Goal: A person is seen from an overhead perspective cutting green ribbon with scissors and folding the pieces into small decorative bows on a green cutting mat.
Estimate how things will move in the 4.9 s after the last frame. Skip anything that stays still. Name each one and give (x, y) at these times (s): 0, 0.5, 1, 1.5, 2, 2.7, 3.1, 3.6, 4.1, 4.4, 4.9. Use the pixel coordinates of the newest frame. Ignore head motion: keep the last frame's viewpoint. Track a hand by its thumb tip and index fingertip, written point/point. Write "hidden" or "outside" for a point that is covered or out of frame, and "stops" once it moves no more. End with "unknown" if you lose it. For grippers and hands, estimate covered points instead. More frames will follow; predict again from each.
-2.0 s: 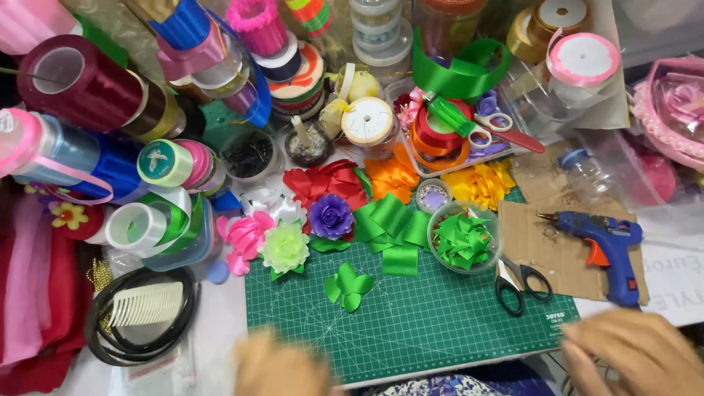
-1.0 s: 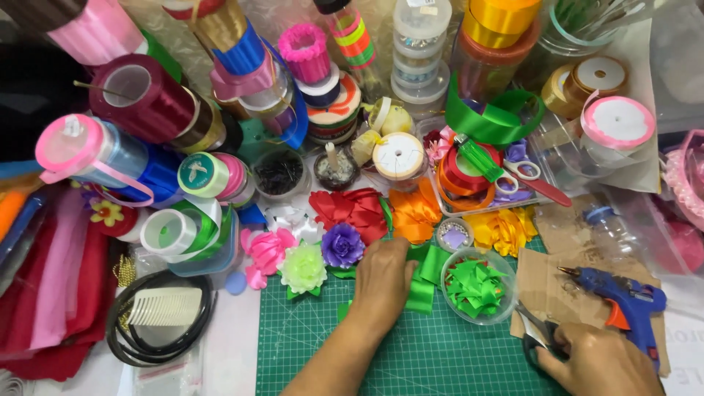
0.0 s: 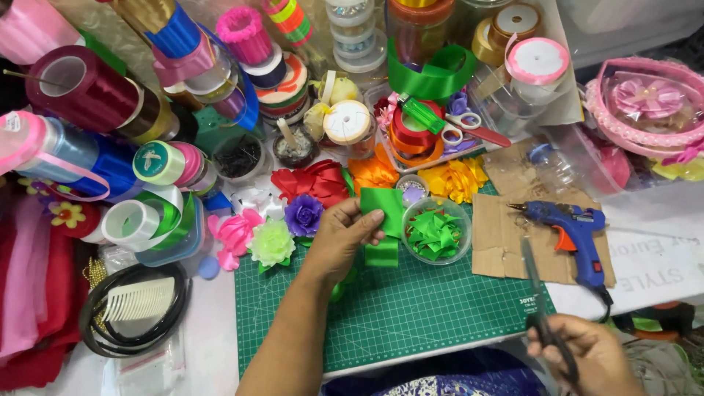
black-handled scissors: (540, 311) (435, 306) (438, 318) (438, 321) (440, 324) (440, 324) (442, 326) stops
green ribbon piece: (382, 210) (392, 233) (392, 259) (391, 263) (392, 263) (391, 265) (391, 268) (394, 270) (398, 280) (395, 281) (393, 287)
left hand: (382, 216)/(377, 219) (397, 238)/(402, 239) (398, 264)/(399, 262) (398, 266)/(398, 267) (398, 267)/(397, 269) (396, 268)/(400, 270) (395, 270)/(398, 271) (393, 273)/(389, 279) (401, 281)/(395, 290) (397, 281)/(392, 290) (385, 279)/(382, 285)
right hand: (540, 351)/(527, 333) (452, 322)/(427, 329) (445, 352)/(432, 349) (445, 354)/(436, 351) (444, 357)/(442, 354) (444, 358)/(446, 354) (444, 360)/(447, 354) (448, 365)/(448, 361) (442, 358)/(441, 358) stops

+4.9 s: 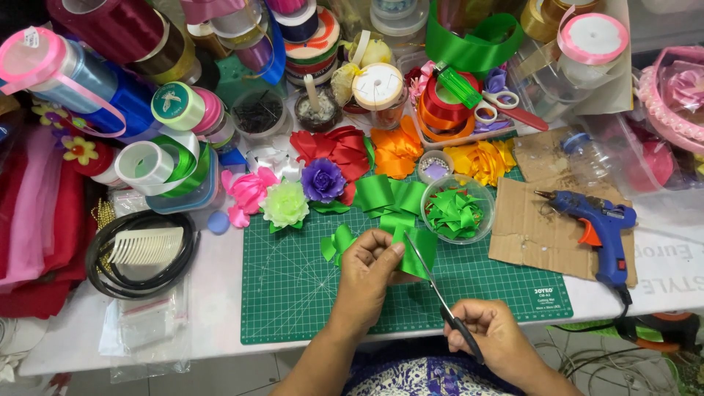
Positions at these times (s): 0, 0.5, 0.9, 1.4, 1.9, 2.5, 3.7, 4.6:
green ribbon piece: (414, 252) (415, 263) (416, 265) (421, 274) (408, 282) stops
green ribbon piece: hidden hidden hidden hidden (376, 189) (374, 188) (415, 237) (413, 238)
left hand: (402, 247)/(398, 253) (406, 256)/(396, 265) (405, 259)/(394, 269) (407, 270)/(398, 279) (377, 214)/(378, 201) (379, 188)/(365, 183) (418, 239)/(400, 226) (415, 241)/(400, 228)
right hand: (443, 335)/(448, 337) (441, 337)/(444, 338) (439, 336)/(447, 343) (441, 342)/(453, 352) (462, 325)/(457, 345) (465, 321)/(456, 341) (447, 341)/(443, 335) (448, 342)/(449, 341)

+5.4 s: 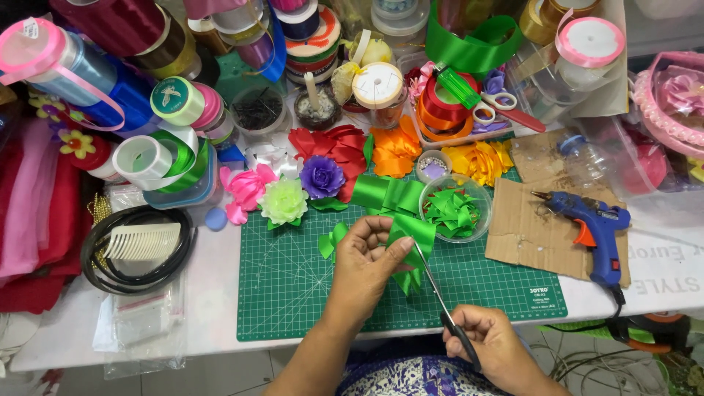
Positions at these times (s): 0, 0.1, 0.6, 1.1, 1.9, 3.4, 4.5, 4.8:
green ribbon piece: (411, 238) (411, 238) (422, 252) (424, 252) (428, 264) (410, 282) stops
green ribbon piece: (371, 191) (371, 191) (371, 191) (371, 191) (371, 191) (376, 189) (386, 222) (405, 238)
left hand: (409, 242)/(395, 226) (404, 241)/(393, 226) (413, 251)/(402, 236) (414, 252)/(402, 236) (418, 263)/(407, 247) (370, 201)/(368, 180) (392, 226)/(389, 210) (410, 241)/(403, 224)
right hand: (444, 340)/(449, 342) (444, 340)/(448, 342) (449, 342)/(447, 342) (445, 342)/(448, 342) (445, 339)/(447, 342) (455, 316)/(452, 335) (462, 336)/(449, 341) (451, 345)/(438, 336)

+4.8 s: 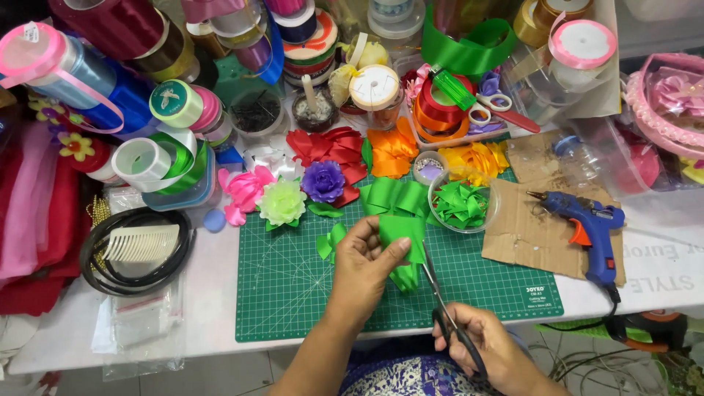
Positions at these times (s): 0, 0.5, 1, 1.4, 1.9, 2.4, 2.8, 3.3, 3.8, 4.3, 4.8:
green ribbon piece: (401, 238) (404, 242) (406, 244) (408, 246) (407, 246) (405, 249) (409, 256) (417, 261) (417, 268) (410, 269) (407, 272)
left hand: (408, 241)/(400, 223) (414, 246)/(397, 220) (414, 247)/(398, 224) (401, 246)/(391, 232) (401, 245)/(390, 228) (399, 245)/(389, 226) (404, 253)/(396, 233) (410, 258)/(402, 237) (413, 263)/(405, 238) (411, 265)/(402, 242) (407, 264)/(398, 245)
right hand: (449, 343)/(435, 336) (447, 339)/(441, 336) (448, 338)/(445, 340) (451, 340)/(446, 341) (447, 342)/(447, 343) stops

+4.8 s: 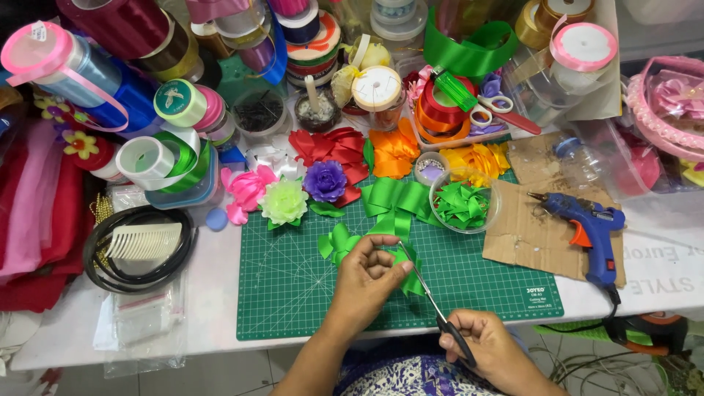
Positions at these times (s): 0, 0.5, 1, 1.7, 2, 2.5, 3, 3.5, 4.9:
green ribbon piece: (382, 197) (382, 197) (382, 197) (382, 197) (387, 194) (389, 197) (402, 238) (414, 244) (417, 242)
left hand: (407, 265)/(399, 245) (398, 252)/(390, 232) (397, 252)/(389, 231) (383, 232)/(394, 222) (382, 199)/(389, 182) (379, 191)/(382, 182) (404, 236)/(385, 227) (415, 237)/(397, 231) (409, 234)/(408, 233)
right hand: (438, 337)/(450, 346) (437, 341)/(448, 349) (437, 341)/(449, 348) (447, 333)/(449, 345) (447, 333)/(448, 344) (446, 334)/(448, 345) (460, 350)/(433, 334) (448, 348)/(440, 336) (446, 340)/(449, 339)

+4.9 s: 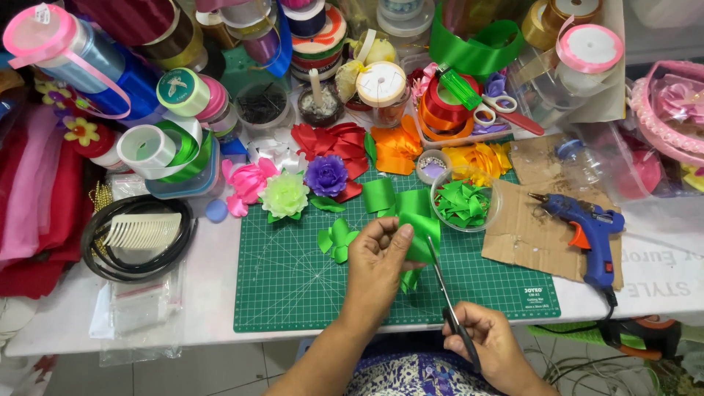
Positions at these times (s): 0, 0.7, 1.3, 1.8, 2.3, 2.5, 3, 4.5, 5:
green ribbon piece: (419, 238) (418, 241) (415, 242) (426, 257) (424, 255) (425, 257) (423, 262) (408, 267) (408, 267)
green ribbon piece: (380, 195) (380, 195) (380, 195) (380, 195) (380, 195) (380, 195) (380, 195) (390, 203) (415, 235)
left hand: (411, 230)/(410, 229) (410, 234)/(403, 243) (403, 239)/(397, 247) (416, 254)/(407, 259) (411, 251)/(404, 258) (413, 254)/(405, 261) (414, 259)/(407, 266) (399, 207)/(399, 202) (413, 243)/(400, 220)
right hand: (444, 337)/(447, 337) (443, 345)/(448, 343) (443, 346)/(447, 344) (446, 341)/(445, 342) (441, 339)/(448, 344) (443, 341)/(445, 342) (438, 335)/(447, 341) (449, 325)/(443, 331) (449, 343)/(431, 330)

